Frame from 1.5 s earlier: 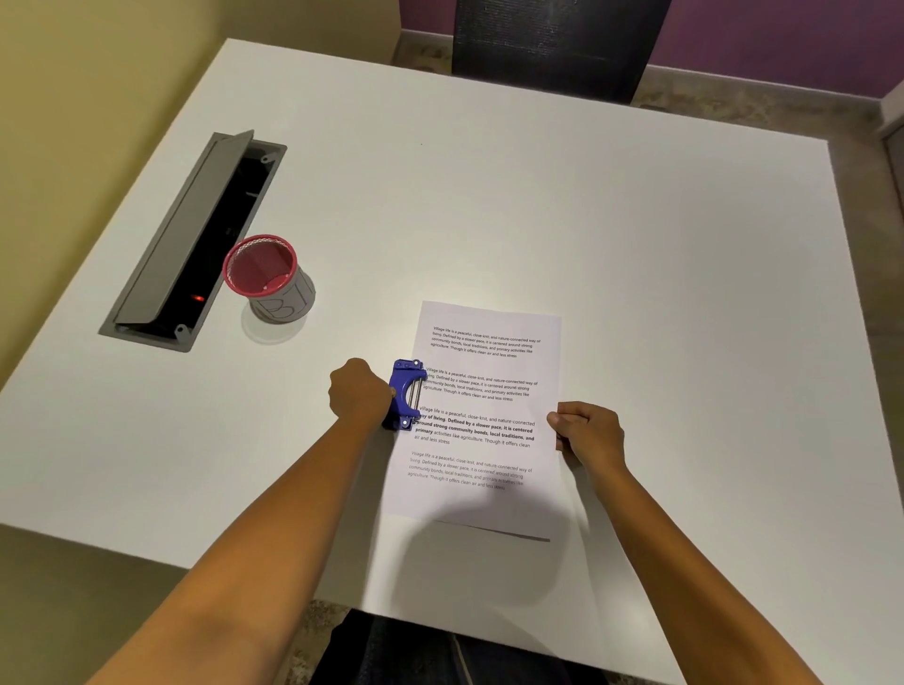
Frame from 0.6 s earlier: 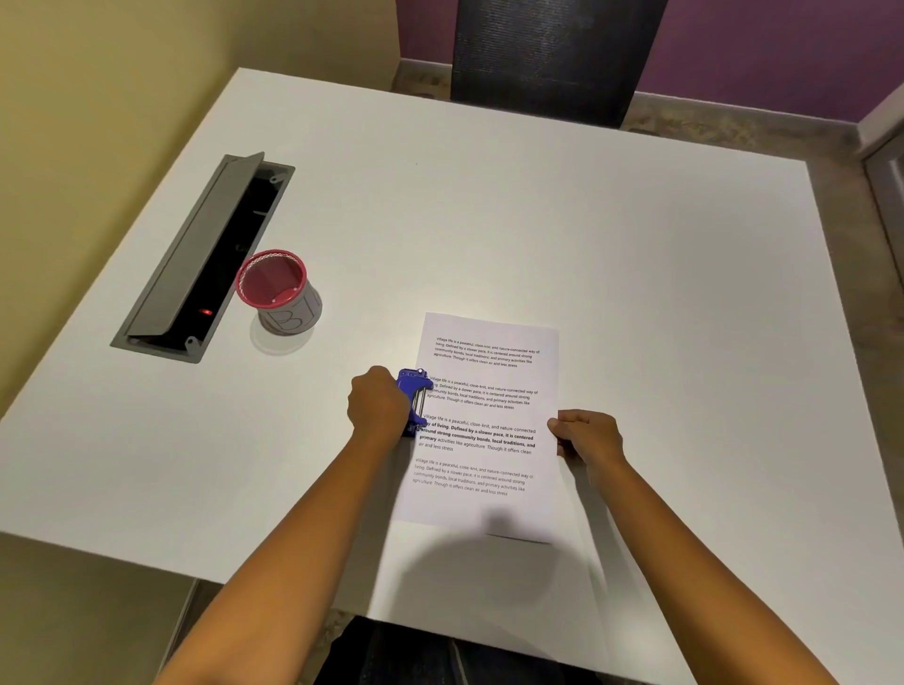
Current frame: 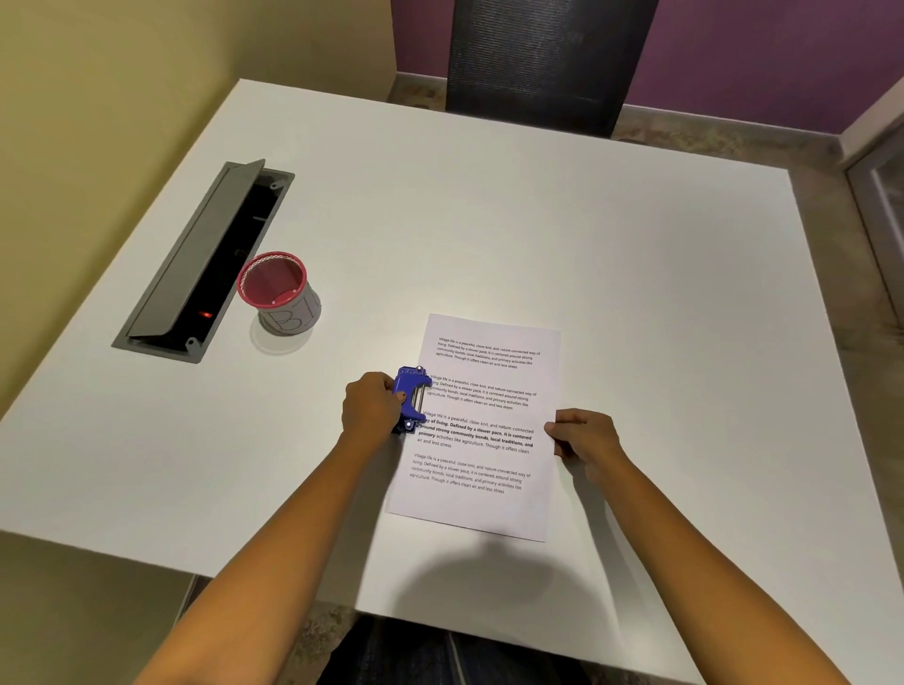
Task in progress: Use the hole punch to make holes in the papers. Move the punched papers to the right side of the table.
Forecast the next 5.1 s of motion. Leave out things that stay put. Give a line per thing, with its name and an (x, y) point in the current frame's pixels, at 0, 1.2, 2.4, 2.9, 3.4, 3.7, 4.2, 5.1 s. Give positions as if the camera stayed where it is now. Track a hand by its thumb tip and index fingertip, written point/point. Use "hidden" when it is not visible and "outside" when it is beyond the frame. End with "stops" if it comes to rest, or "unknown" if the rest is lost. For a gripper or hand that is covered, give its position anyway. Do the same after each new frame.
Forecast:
printed white papers: (480, 422) (485, 431) (537, 420) (533, 418) (532, 430) (546, 414) (589, 387) (679, 309)
left hand: (398, 394)/(394, 394) (401, 397)/(395, 390) (448, 409)/(450, 404) (452, 409)/(451, 423) (452, 374)/(453, 393) (448, 383)/(457, 387) (490, 388)/(489, 392) (608, 316)/(601, 329)
right hand: (545, 433)/(550, 424) (541, 449)/(549, 442) (597, 448)/(602, 435) (596, 446)/(602, 435) (598, 459)/(600, 450) (614, 451)/(616, 440) (658, 423)/(664, 422) (742, 325)/(751, 321)

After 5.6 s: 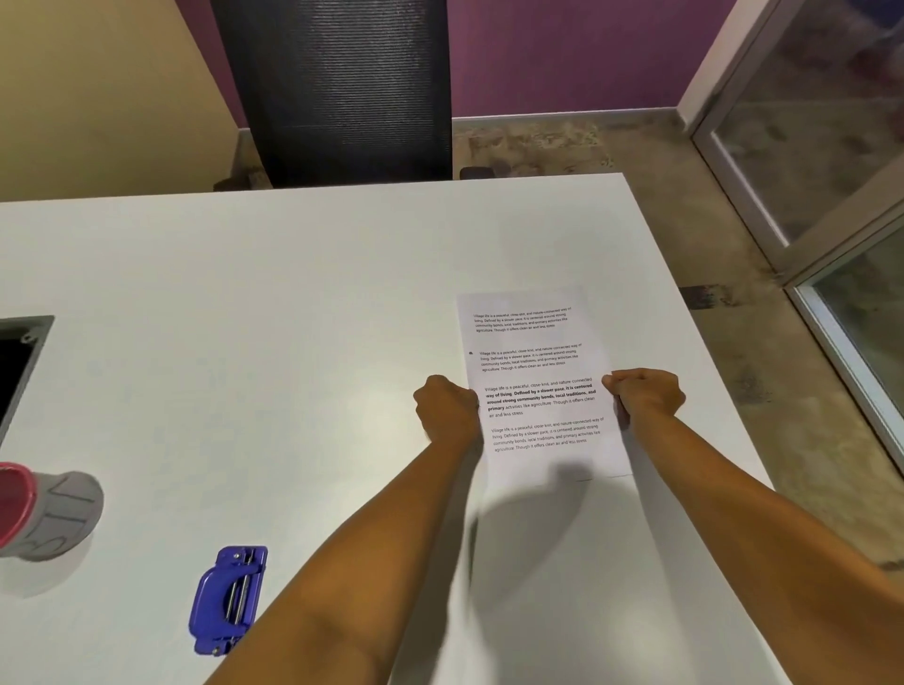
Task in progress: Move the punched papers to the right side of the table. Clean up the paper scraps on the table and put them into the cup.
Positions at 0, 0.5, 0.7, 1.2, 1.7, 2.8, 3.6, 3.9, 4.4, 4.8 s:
blue hole punch: (229, 599) (229, 599) (229, 599) (229, 599) (229, 599) (113, 670) outside outside outside outside
left hand: (462, 406)/(460, 412) (458, 409)/(453, 415) (452, 421)/(450, 428) (341, 549)/(358, 556) (176, 672)/(189, 663) outside outside outside outside (224, 653)/(215, 637)
right hand: (607, 386)/(610, 380) (617, 385)/(625, 379) (625, 392)/(633, 386) (517, 513)/(524, 513) (379, 613)/(382, 619) (302, 654)/(277, 663) (305, 654)/(283, 659) (291, 645)/(286, 650) (258, 557)/(253, 560) (259, 549)/(258, 554)

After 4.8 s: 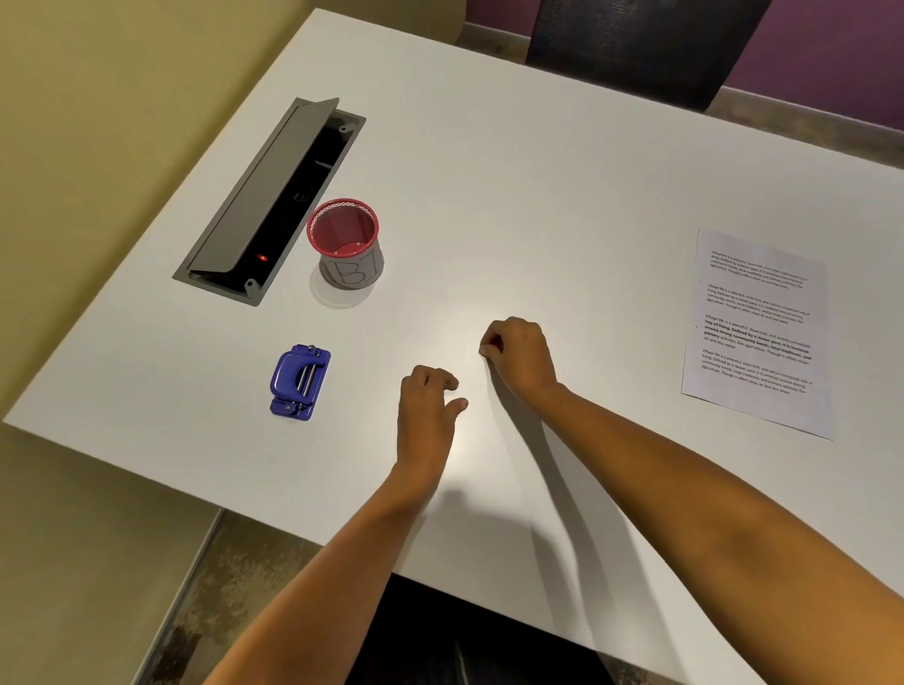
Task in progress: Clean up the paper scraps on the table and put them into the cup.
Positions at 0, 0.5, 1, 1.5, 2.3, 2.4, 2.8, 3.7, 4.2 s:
tiny round paper scrap: hidden hidden hidden hidden (487, 430) (492, 429) (496, 393) hidden hidden
tiny round paper scrap: (465, 402) (465, 402) hidden hidden hidden (482, 424) hidden hidden hidden
left hand: (461, 401)/(458, 388) (452, 394)/(452, 388) (462, 400)/(458, 395) (438, 406)/(444, 410) (468, 421)/(472, 422) (463, 417)/(471, 416) (420, 400)/(414, 379) (419, 399)/(395, 365) (419, 398)/(395, 365)
right hand: (492, 349)/(488, 352) (507, 349)/(505, 354) (537, 425)/(532, 427) (533, 425)/(530, 427) (488, 438)/(475, 420) (486, 434)/(476, 417) (499, 400)/(490, 392) (333, 223)/(326, 221) (356, 213)/(348, 211)

